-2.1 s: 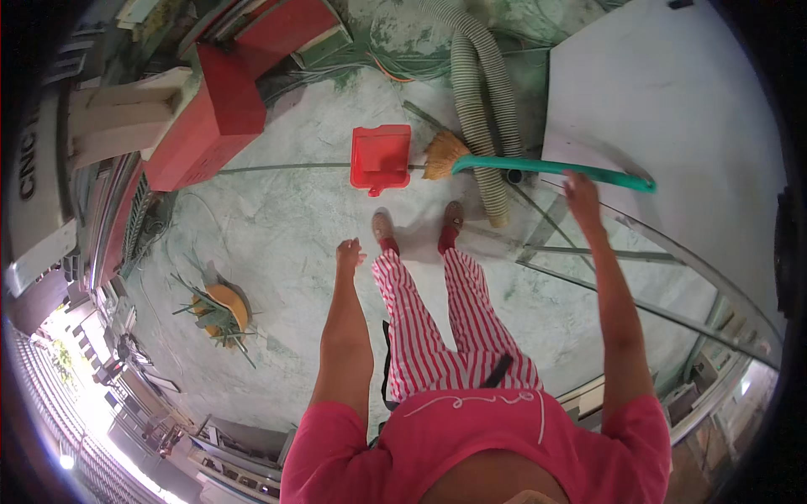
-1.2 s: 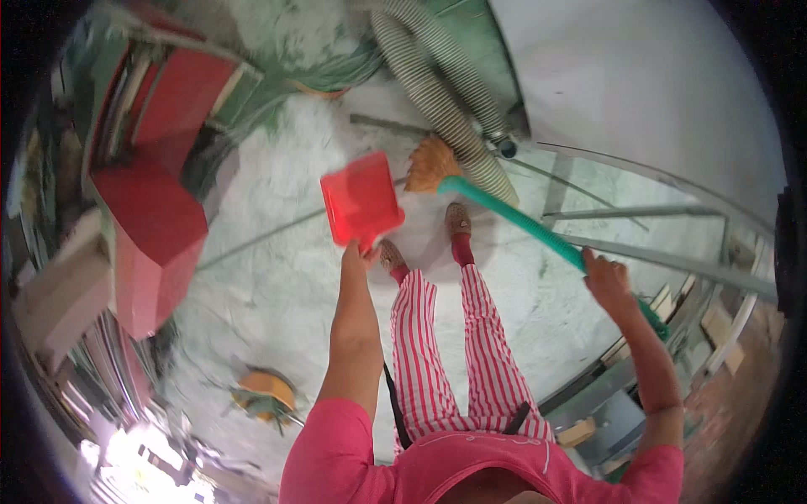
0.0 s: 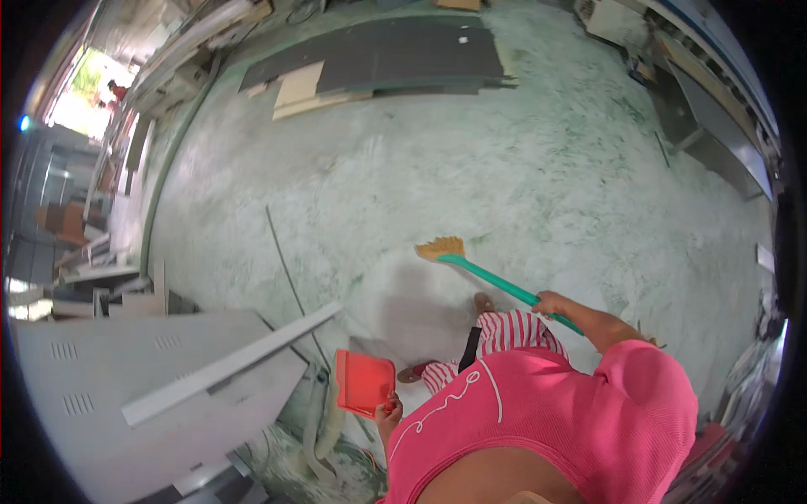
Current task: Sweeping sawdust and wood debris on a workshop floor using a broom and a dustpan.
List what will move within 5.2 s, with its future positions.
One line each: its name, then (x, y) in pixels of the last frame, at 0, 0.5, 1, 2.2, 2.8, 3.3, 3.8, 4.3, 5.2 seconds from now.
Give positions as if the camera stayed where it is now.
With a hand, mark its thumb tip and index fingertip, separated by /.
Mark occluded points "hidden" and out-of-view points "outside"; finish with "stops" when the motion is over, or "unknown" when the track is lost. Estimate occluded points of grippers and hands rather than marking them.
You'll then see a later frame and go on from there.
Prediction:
red plastic dustpan: (364, 384) (404, 251) (422, 163) (549, 90) (566, 88) (580, 79) (583, 85) (601, 87) (606, 92)
broom with green handle: (494, 280) (550, 223) (578, 201) (623, 141) (662, 194) (624, 122) (655, 136) (678, 195) (672, 131)
left hand: (386, 407)/(387, 395) (402, 277)/(409, 274) (412, 175)/(416, 175) (541, 84)/(542, 91) (559, 79)/(560, 86) (572, 70)/(573, 76) (579, 76)/(579, 82) (601, 78)/(603, 85) (610, 89)/(612, 94)
right hand: (535, 311)/(539, 309) (563, 249)/(564, 254) (578, 214)/(579, 221) (624, 140)/(622, 143) (662, 183)/(661, 185) (619, 116)/(617, 119) (660, 135)/(659, 138) (682, 182)/(679, 181) (678, 131)/(678, 134)

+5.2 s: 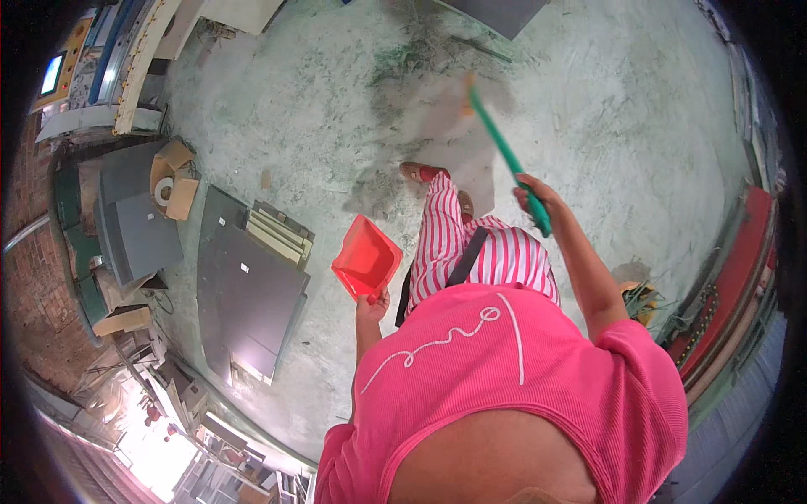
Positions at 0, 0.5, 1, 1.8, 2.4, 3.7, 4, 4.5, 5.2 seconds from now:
red plastic dustpan: (367, 258) (340, 192) (327, 194) (317, 166) (318, 191) (322, 200) (332, 221) (344, 201) (347, 217)
broom with green handle: (503, 149) (577, 125) (457, 79) (517, 75) (444, 72) (430, 51) (418, 38) (363, 71) (354, 66)
left hand: (369, 290)/(378, 285) (334, 239)/(344, 236) (326, 232)/(339, 228) (313, 207)/(326, 204) (320, 230)/(332, 223) (328, 239)/(340, 233) (343, 257)/(354, 250) (357, 233)/(367, 224) (375, 250)/(381, 237)
right hand: (519, 176)/(522, 185) (572, 115)/(573, 121) (455, 105)/(463, 106) (518, 89)/(522, 99) (481, 104)/(480, 100) (444, 71)/(450, 72) (417, 51)/(423, 55) (396, 71)/(401, 72) (365, 83)/(371, 81)

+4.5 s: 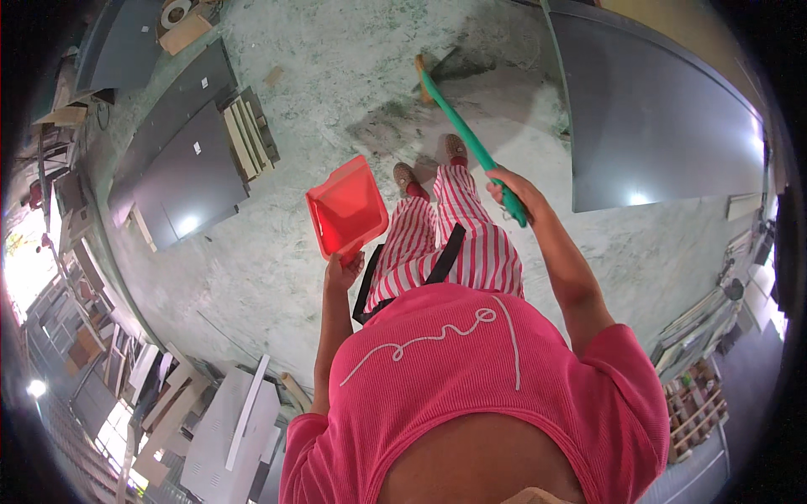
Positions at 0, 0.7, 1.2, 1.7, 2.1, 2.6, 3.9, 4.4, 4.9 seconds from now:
red plastic dustpan: (347, 209) (340, 225) (341, 238) (333, 210) (329, 236) (329, 208) (343, 208) (339, 204) (365, 171)
broom with green handle: (468, 137) (461, 106) (438, 145) (512, 165) (424, 163) (475, 174) (446, 152) (534, 130) (500, 90)
left hand: (341, 250)/(353, 245) (348, 274)/(358, 265) (346, 274)/(357, 267) (328, 255)/(343, 251) (322, 267)/(341, 265) (319, 249)/(337, 247) (331, 251)/(344, 250) (332, 254)/(344, 251) (359, 222)/(373, 220)
right hand: (492, 174)/(493, 173) (454, 132)/(460, 133) (475, 183)/(475, 176) (514, 174)/(514, 181) (429, 185)/(432, 190) (486, 212)/(489, 215) (460, 190)/(460, 190) (521, 130)/(523, 132) (479, 103)/(484, 107)

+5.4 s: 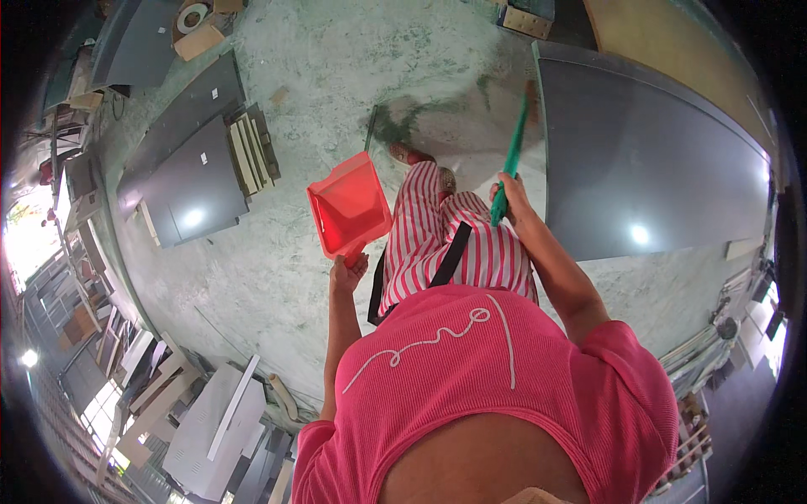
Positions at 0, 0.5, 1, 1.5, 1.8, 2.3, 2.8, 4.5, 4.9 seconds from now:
red plastic dustpan: (349, 207) (343, 222) (349, 208) (348, 200) (348, 185) (352, 171) (351, 209) (328, 136) (324, 103)
broom with green handle: (514, 150) (512, 130) (464, 104) (514, 117) (481, 106) (457, 113) (481, 128) (445, 61) (493, 68)
left hand: (341, 252)/(355, 248) (335, 270)/(352, 268) (341, 256)/(357, 254) (337, 242)/(353, 243) (334, 228)/(349, 231) (337, 221)/(351, 221) (344, 248)/(359, 249) (309, 181)/(325, 181) (305, 154)/(321, 155)
right hand: (502, 172)/(504, 176) (506, 121)/(504, 121) (461, 127)/(468, 126) (503, 129)/(507, 135) (468, 120)/(470, 128) (472, 140)/(476, 146) (473, 144)/(476, 154) (437, 85)/(440, 89) (480, 90)/(485, 93)

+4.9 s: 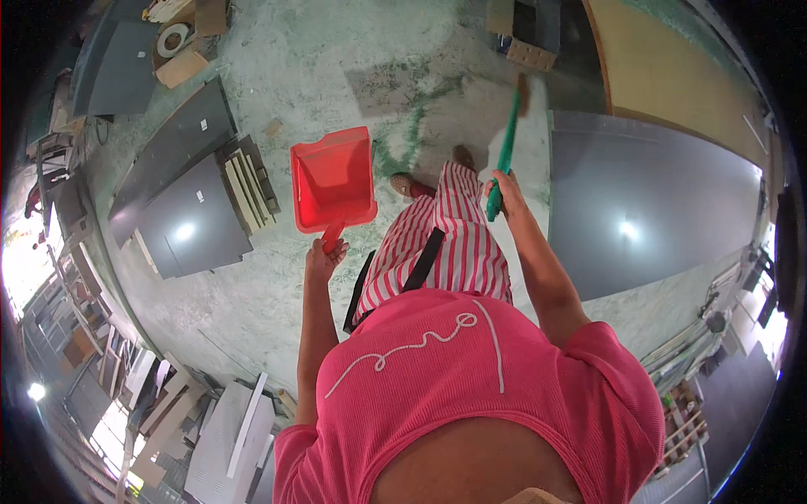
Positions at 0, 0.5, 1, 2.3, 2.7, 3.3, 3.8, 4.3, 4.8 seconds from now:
red plastic dustpan: (333, 180) (349, 224) (352, 198) (343, 233) (354, 243) (347, 229) (355, 237) (346, 238) (345, 232)
broom with green handle: (507, 145) (503, 105) (448, 111) (459, 122) (447, 123) (415, 153) (409, 119) (380, 179) (444, 176)
left hand: (321, 238)/(337, 236) (341, 269)/(357, 268) (348, 257)/(362, 251) (349, 278)/(364, 270) (360, 278)/(374, 271) (353, 263)/(370, 255) (362, 269)/(376, 265) (355, 268)/(370, 262) (352, 264)/(366, 260)
right hand: (493, 171)/(497, 171) (479, 117)/(480, 120) (462, 153)/(465, 144) (488, 155)/(490, 149) (451, 136)/(460, 141) (458, 166)/(467, 172) (419, 134)/(428, 135) (412, 191)/(420, 188) (457, 182)/(464, 186)

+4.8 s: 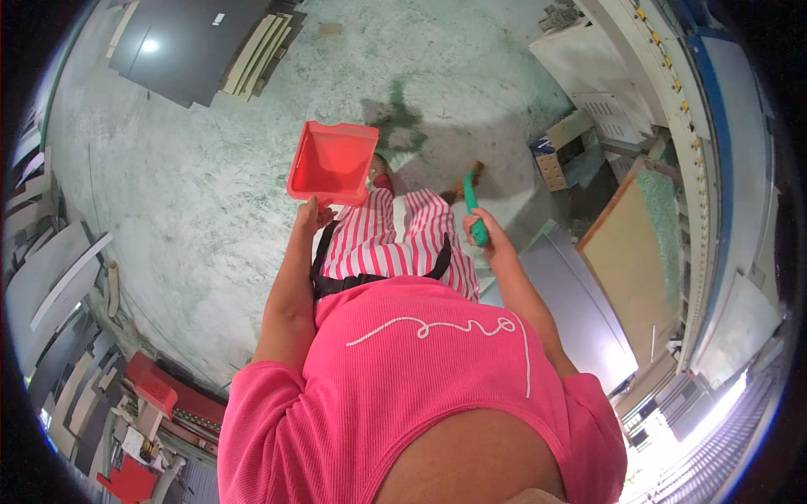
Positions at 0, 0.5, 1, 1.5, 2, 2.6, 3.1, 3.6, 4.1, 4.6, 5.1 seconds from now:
red plastic dustpan: (332, 164) (330, 157) (338, 138) (373, 113) (423, 72) (389, 89) (380, 115) (400, 80) (380, 124) (385, 93) (386, 113)
broom with green handle: (470, 199) (410, 156) (479, 155) (568, 122) (548, 87) (581, 107) (536, 57) (536, 47) (525, 48) (544, 78) (520, 60)
left hand: (313, 195)/(326, 202) (309, 186)/(324, 195) (315, 167)/(327, 174) (342, 146)/(358, 156) (396, 106)/(410, 114) (369, 130)/(386, 137) (366, 156)/(384, 161) (380, 130)/(395, 135) (375, 167)/(391, 168) (374, 139)/(396, 140) (374, 155)/(394, 157)
right hand: (477, 211)/(476, 218) (417, 176)/(417, 187) (486, 195)/(486, 193) (555, 130)/(557, 135) (558, 117)/(554, 117) (575, 118)/(574, 123) (529, 76)/(534, 77) (538, 78)/(542, 71) (526, 70)/(529, 70) (565, 114)/(559, 110) (525, 83)/(528, 86)

